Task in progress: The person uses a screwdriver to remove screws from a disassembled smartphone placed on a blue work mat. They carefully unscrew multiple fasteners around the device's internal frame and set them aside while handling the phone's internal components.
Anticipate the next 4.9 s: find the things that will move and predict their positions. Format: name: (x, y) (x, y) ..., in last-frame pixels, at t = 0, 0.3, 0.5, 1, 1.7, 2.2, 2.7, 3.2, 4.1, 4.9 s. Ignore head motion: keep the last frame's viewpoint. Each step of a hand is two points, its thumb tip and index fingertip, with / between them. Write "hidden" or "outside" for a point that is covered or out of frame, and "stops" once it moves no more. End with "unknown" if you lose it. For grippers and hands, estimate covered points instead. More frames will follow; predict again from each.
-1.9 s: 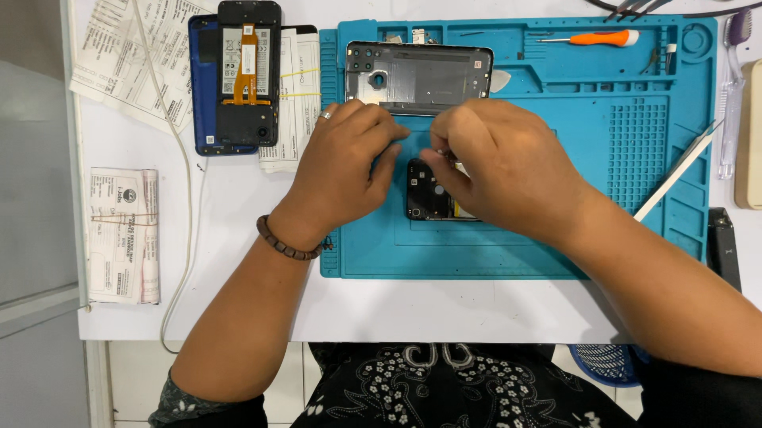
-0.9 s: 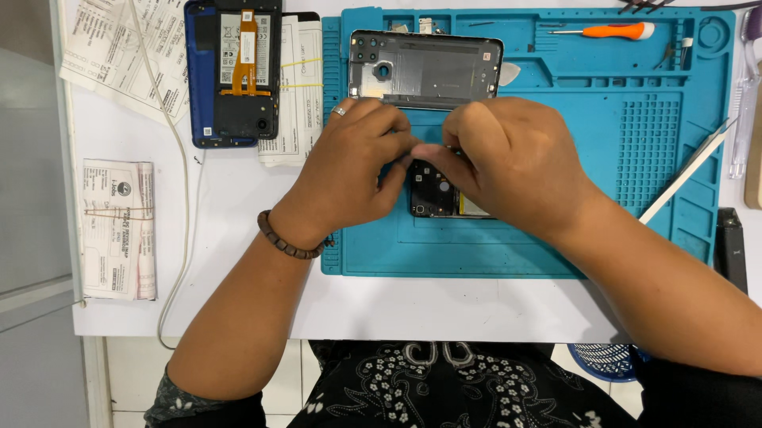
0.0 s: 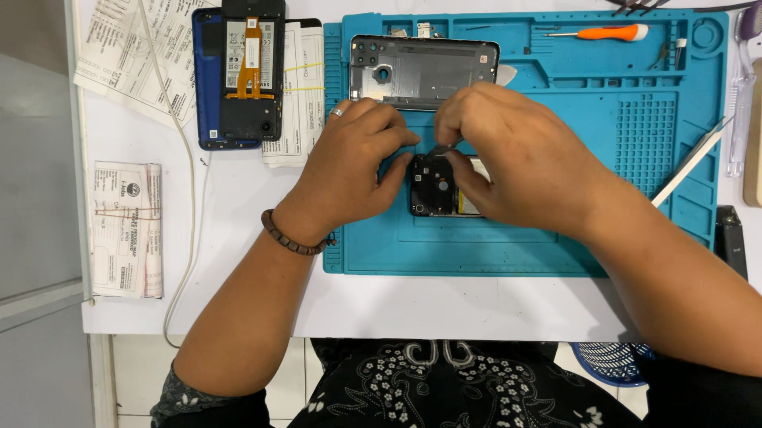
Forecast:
silver precision screwdriver: (442, 149) (459, 143) (445, 145) (448, 148) (403, 189) (381, 187) (449, 134) (449, 135) (562, 99) (496, 188)
left hand: (410, 155)/(418, 143) (411, 154)/(417, 145) (411, 156)/(419, 143) (411, 157)/(418, 142) (379, 200)/(383, 189) (359, 206)/(363, 195) (409, 159)/(417, 148) (412, 156)/(421, 147) (409, 96)/(413, 93) (420, 167)/(430, 147)
right hand: (458, 154)/(451, 142) (427, 146)/(467, 134) (452, 148)/(451, 141) (445, 147)/(447, 143) (378, 193)/(409, 175) (366, 194)/(368, 172) (427, 142)/(443, 119) (432, 144)/(444, 115) (538, 108)/(603, 77) (467, 201)/(492, 177)

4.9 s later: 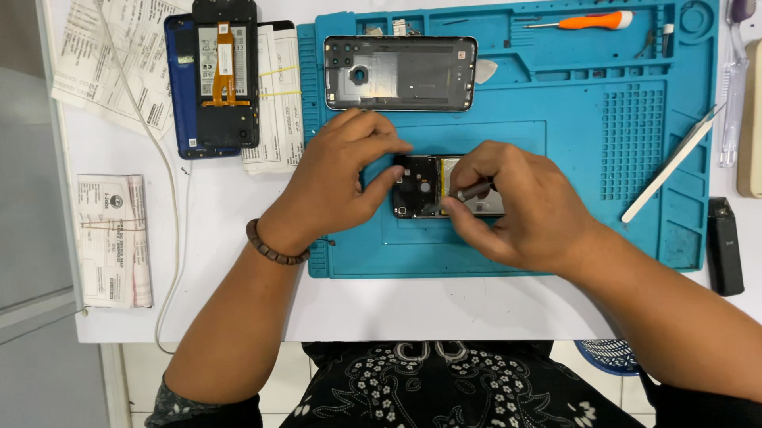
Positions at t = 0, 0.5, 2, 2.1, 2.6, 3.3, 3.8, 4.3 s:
silver precision screwdriver: (474, 190) (451, 211) (422, 214) (420, 213) (417, 210) (442, 211) (443, 211) (482, 175)
left hand: (401, 171)/(410, 150) (401, 195)/(411, 152) (388, 175)/(408, 148) (390, 175)/(408, 149) (388, 176)/(408, 150) (389, 179)/(409, 148) (390, 177)/(410, 146) (424, 195)/(426, 183)
right hand: (447, 204)/(469, 180) (421, 214)/(456, 201) (439, 214)/(434, 211) (436, 225)/(432, 208) (426, 229)/(432, 202) (422, 212)/(450, 207) (425, 212)/(454, 204) (465, 184)/(503, 163)

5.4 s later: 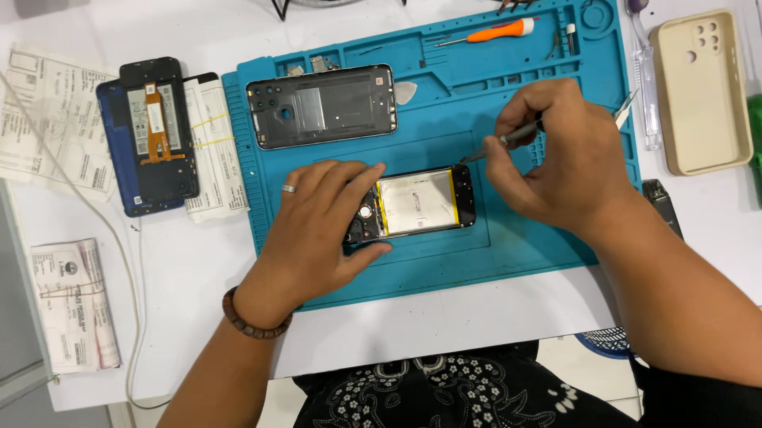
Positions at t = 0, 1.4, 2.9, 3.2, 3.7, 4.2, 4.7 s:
silver precision screwdriver: (507, 139) (483, 159) (493, 151) (485, 164) (493, 150) (496, 148) (490, 152)
left hand: (391, 248)/(382, 169) (385, 249)/(369, 185) (385, 250)/(372, 188) (374, 249)/(365, 188) (380, 254)/(368, 176) stops
right hand: (491, 141)/(516, 114) (473, 165)/(490, 154) (475, 179)/(486, 142) (463, 167)/(486, 150) (461, 158)/(499, 135) (456, 166)/(502, 128) (470, 179)/(481, 144)

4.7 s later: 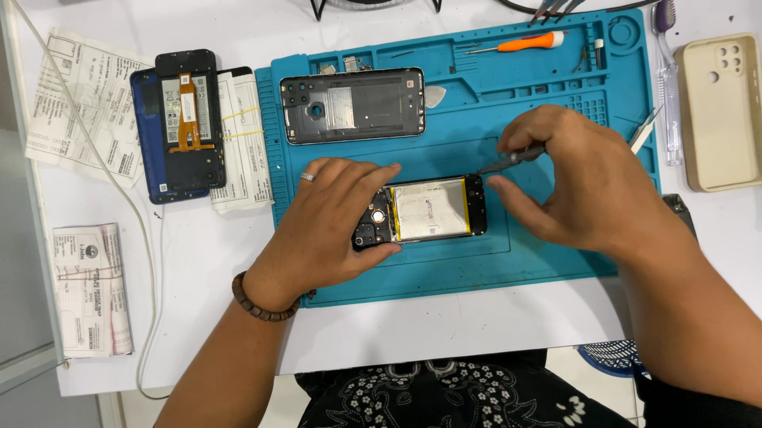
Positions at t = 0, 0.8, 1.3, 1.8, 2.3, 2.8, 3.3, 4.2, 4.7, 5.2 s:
silver precision screwdriver: (519, 157) (525, 154) (536, 146) (556, 137) (561, 130) (537, 149) (528, 173) (531, 165) (533, 163) (539, 156)
left hand: (402, 249)/(397, 170) (403, 251)/(396, 170) (428, 205)/(421, 167) (408, 154)/(406, 168) (412, 142)/(409, 149) (404, 195)/(398, 161) (355, 185)/(366, 166) (361, 192)/(370, 168) (345, 162)/(349, 147) (365, 112)/(361, 123)
right hand: (497, 183)/(510, 149) (490, 167)/(532, 138) (520, 153)/(570, 126) (546, 138)/(602, 120) (551, 124)/(607, 111) (514, 159)/(540, 136) (488, 174)/(536, 160) (500, 167)/(542, 145) (504, 164)/(535, 169) (513, 150)/(542, 145)

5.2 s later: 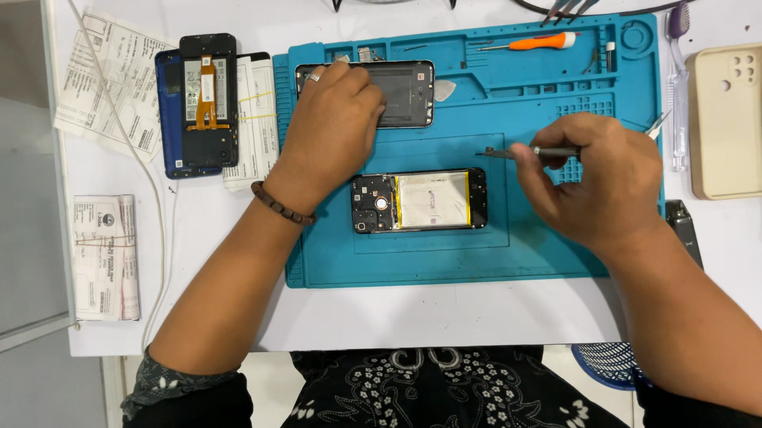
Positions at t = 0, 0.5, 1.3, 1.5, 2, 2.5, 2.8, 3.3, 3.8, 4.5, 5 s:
silver precision screwdriver: (543, 152) (552, 141) (536, 156) (549, 151) (538, 158) (524, 160) (534, 155) (535, 157) (528, 157) stops
left hand: (377, 102)/(372, 112) (429, 153)/(427, 143) (432, 153)/(419, 136) (378, 113)/(382, 93) (367, 110)/(372, 85) (398, 136)/(399, 114) (421, 161)/(418, 136) (449, 234)/(453, 167) (448, 237)/(452, 168) (443, 240)/(445, 165) (439, 240)/(436, 164)
right hand: (517, 145)/(546, 141) (542, 139)/(589, 129) (518, 166)/(565, 152) (529, 149)/(560, 130) (510, 156)/(545, 144) (525, 187)/(517, 150) (503, 160)/(541, 139) (492, 169)/(546, 139) (504, 176)/(532, 133) (496, 177)/(548, 140) (518, 175)/(533, 144)

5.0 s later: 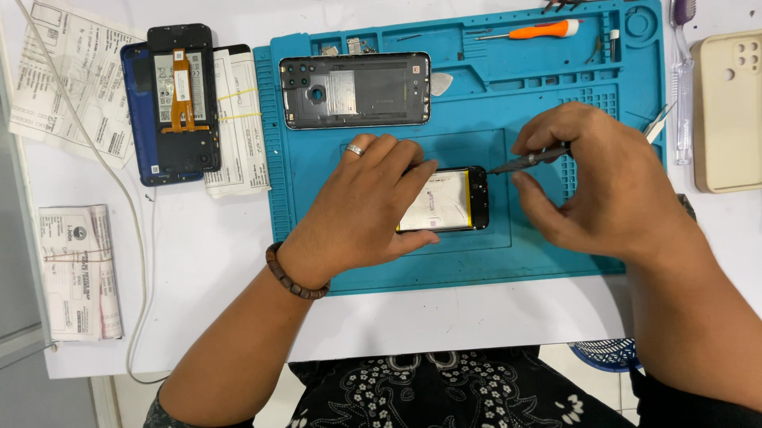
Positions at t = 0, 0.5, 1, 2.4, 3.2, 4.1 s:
right hand: (520, 175)/(537, 143) (526, 171)/(534, 148) (522, 170)/(538, 151) (517, 174)/(552, 156) (503, 206)/(553, 155) (504, 184)/(555, 150)

